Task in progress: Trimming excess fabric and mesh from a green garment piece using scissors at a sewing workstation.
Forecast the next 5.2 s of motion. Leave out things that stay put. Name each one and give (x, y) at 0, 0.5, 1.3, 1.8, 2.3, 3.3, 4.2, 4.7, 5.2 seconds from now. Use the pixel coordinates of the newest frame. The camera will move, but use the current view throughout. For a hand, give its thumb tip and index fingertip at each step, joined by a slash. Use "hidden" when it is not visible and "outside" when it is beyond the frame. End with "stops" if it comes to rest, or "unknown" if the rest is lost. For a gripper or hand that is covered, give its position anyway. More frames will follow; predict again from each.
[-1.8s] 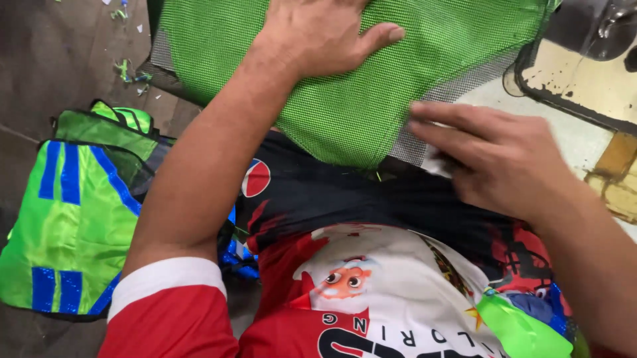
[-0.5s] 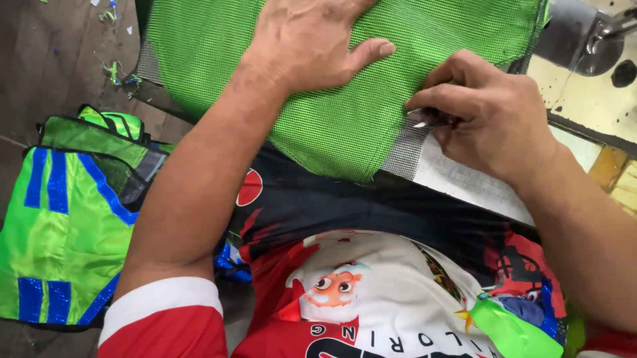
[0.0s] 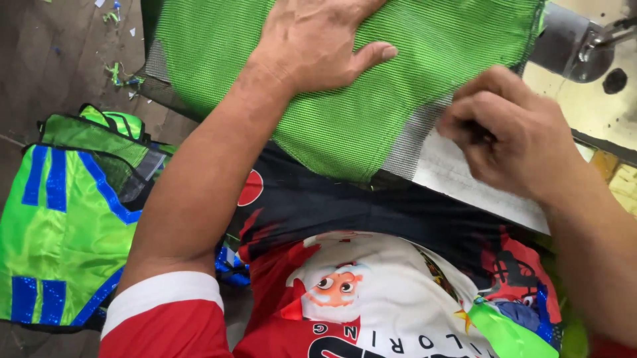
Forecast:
green fabric panel with black mesh: (352, 53) (358, 38) outside outside outside outside (310, 47) (352, 19) (342, 20)
small black thread snips: (476, 133) (409, 131) (434, 124) (511, 98) (471, 116) (505, 84) (460, 1) (561, 138) (462, 135)
right hand: (455, 121)/(446, 128) (430, 122)/(415, 112) (446, 125)/(429, 108) (496, 113)/(483, 69) (461, 132)/(468, 99) (468, 91)/(481, 69) (439, 8)/outside (525, 120)/(504, 115) (419, 112)/(422, 93)

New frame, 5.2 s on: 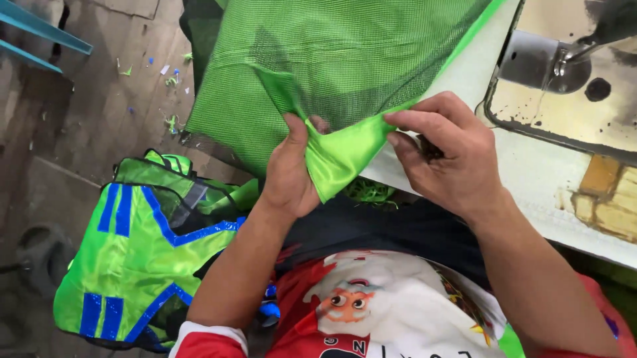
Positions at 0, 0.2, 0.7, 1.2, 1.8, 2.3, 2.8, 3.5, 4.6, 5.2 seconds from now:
green fabric panel with black mesh: (323, 70) (319, 68) (321, 70) (324, 71) (325, 73) (318, 76) (317, 93) (327, 107) (314, 113) (313, 114)
small black thread snips: (428, 147) (419, 149) (403, 157) (446, 160) (440, 191) (444, 167) (575, 170) (481, 195) (440, 184) (468, 173)
left hand: (290, 117)/(331, 125) (340, 147)/(345, 122) (359, 153)/(355, 139) (361, 149)/(363, 137) (359, 147)/(357, 135) (364, 158)/(361, 148) (386, 208)/(397, 193) (375, 224)/(426, 154) (379, 194)/(420, 133) (379, 191)/(419, 133)
right hand: (391, 132)/(389, 116) (384, 127)/(382, 115) (400, 133)/(390, 141) (409, 147)/(407, 145) (413, 175)/(418, 176) (435, 156)/(421, 146) (500, 148)/(508, 160) (481, 194)/(447, 183) (444, 167)/(424, 158) (466, 174)/(435, 158)

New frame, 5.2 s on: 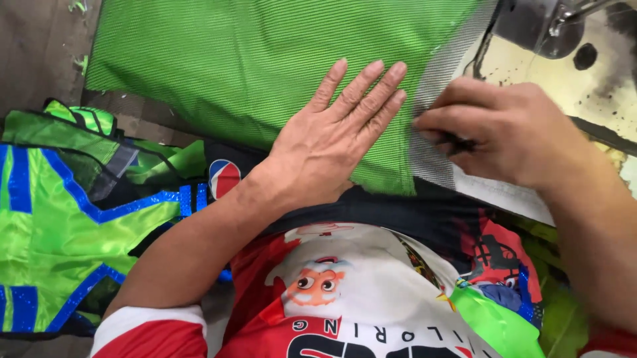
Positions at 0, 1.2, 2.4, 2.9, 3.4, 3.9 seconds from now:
green fabric panel with black mesh: (274, 60) (269, 68) (306, 46) (332, 45) (319, 49) (304, 58)
small black thread snips: (453, 143) (421, 151) (451, 145) (452, 144) (441, 141) (444, 134)
left hand: (351, 161)/(404, 93) (351, 158)/(403, 93) (408, 130)/(402, 135) (400, 139)/(412, 143) (417, 175)/(423, 183) (395, 183)/(409, 180)
right hand: (449, 144)/(419, 125) (433, 132)/(422, 125) (446, 128)/(426, 113) (443, 129)/(429, 114) (451, 138)/(419, 101) (445, 130)/(417, 100)

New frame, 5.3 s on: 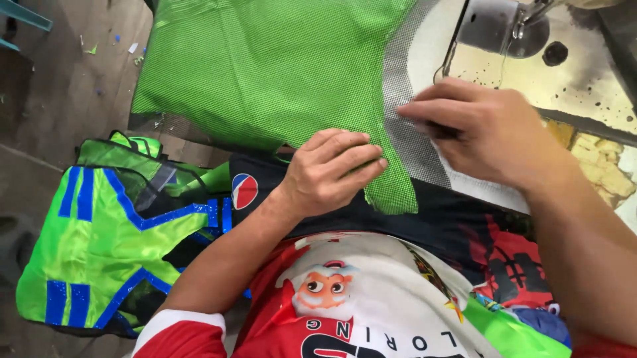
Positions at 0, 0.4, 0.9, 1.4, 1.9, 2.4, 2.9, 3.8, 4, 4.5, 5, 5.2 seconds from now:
green fabric panel with black mesh: (279, 65) (266, 46) (268, 43) (260, 45) (264, 46) (264, 41) (263, 36) (267, 34) (265, 34) (259, 32) (258, 36) (257, 38)
small black thread snips: (438, 129) (497, 84) (399, 118) (375, 118) (356, 110) (342, 104) (343, 104) (342, 103) (343, 105) (344, 111) stops
left hand: (376, 163)/(384, 162) (321, 90)/(331, 90) (310, 105)/(311, 93) (308, 126)/(321, 110) (296, 85)/(296, 85) (299, 92)/(290, 90) (300, 96)/(284, 82) (301, 98)/(291, 93) (303, 98)/(289, 93) (313, 96)/(296, 100) (314, 96)/(301, 107) (313, 95)/(298, 99)
right hand: (429, 122)/(399, 114) (447, 74)/(439, 67) (361, 97)/(352, 86) (342, 89)/(338, 92) (345, 122)/(339, 91) (331, 111)/(337, 115) (331, 113)/(337, 114) (331, 111)/(337, 113) (332, 112)/(338, 117) (333, 116)/(339, 123) (330, 118)/(335, 122) (328, 119)/(334, 120)

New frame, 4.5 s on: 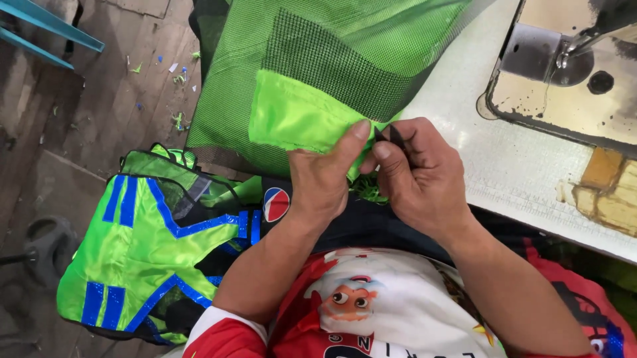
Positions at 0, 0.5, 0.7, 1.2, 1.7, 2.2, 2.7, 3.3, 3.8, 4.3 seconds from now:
small black thread snips: (391, 139) (390, 140) (389, 141) (396, 143) (403, 146) (401, 142) (404, 138) (401, 140) stops
left hand: (363, 125)/(347, 128) (363, 125)/(351, 134) (362, 124)/(348, 127) (368, 136)/(364, 137) (370, 136)/(370, 139) (372, 132)/(370, 143) (372, 133)/(371, 141) stops
right hand: (382, 144)/(386, 149) (379, 145)/(382, 149) (377, 146)/(381, 147) (384, 148)/(387, 152) (396, 151)/(398, 154) (392, 148)/(394, 152) (394, 146)/(396, 148) (391, 146)/(394, 148) (390, 146)/(390, 150) (388, 147)/(387, 151)

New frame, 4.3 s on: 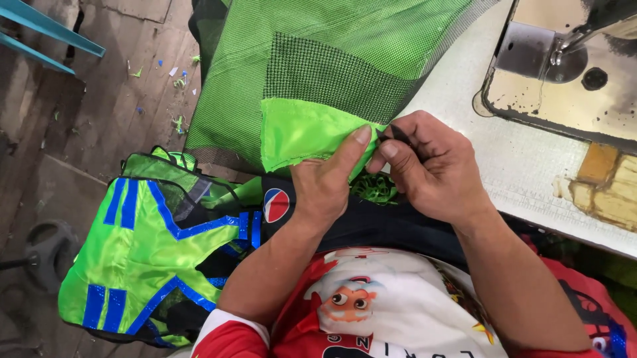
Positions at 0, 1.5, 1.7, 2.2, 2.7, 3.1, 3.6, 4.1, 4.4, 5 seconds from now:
green fabric panel with black mesh: (318, 70) (318, 71) (316, 68) (326, 71) (329, 72) (331, 75) (319, 72) (318, 83) (311, 86) (296, 89)
small black thread snips: (395, 137) (410, 142) (402, 149) (409, 143) (417, 150) (432, 148) (482, 118) (437, 154) (433, 154) (424, 149)
left hand: (366, 131)/(372, 133) (378, 140)/(367, 141) (376, 134)/(365, 134) (378, 135)/(365, 137) (381, 135)/(374, 138) (382, 140)/(371, 138) (392, 155)/(388, 141) (362, 120)/(365, 142) (364, 129)/(371, 142) (358, 124)/(367, 138)
right hand: (387, 143)/(385, 147) (399, 150)/(395, 163) (389, 158)/(390, 174) (394, 146)/(392, 155) (398, 147)/(398, 150) (397, 134)/(412, 139) (469, 100)/(473, 110) (381, 169)/(406, 140) (389, 141)/(406, 143) (371, 155)/(395, 141)

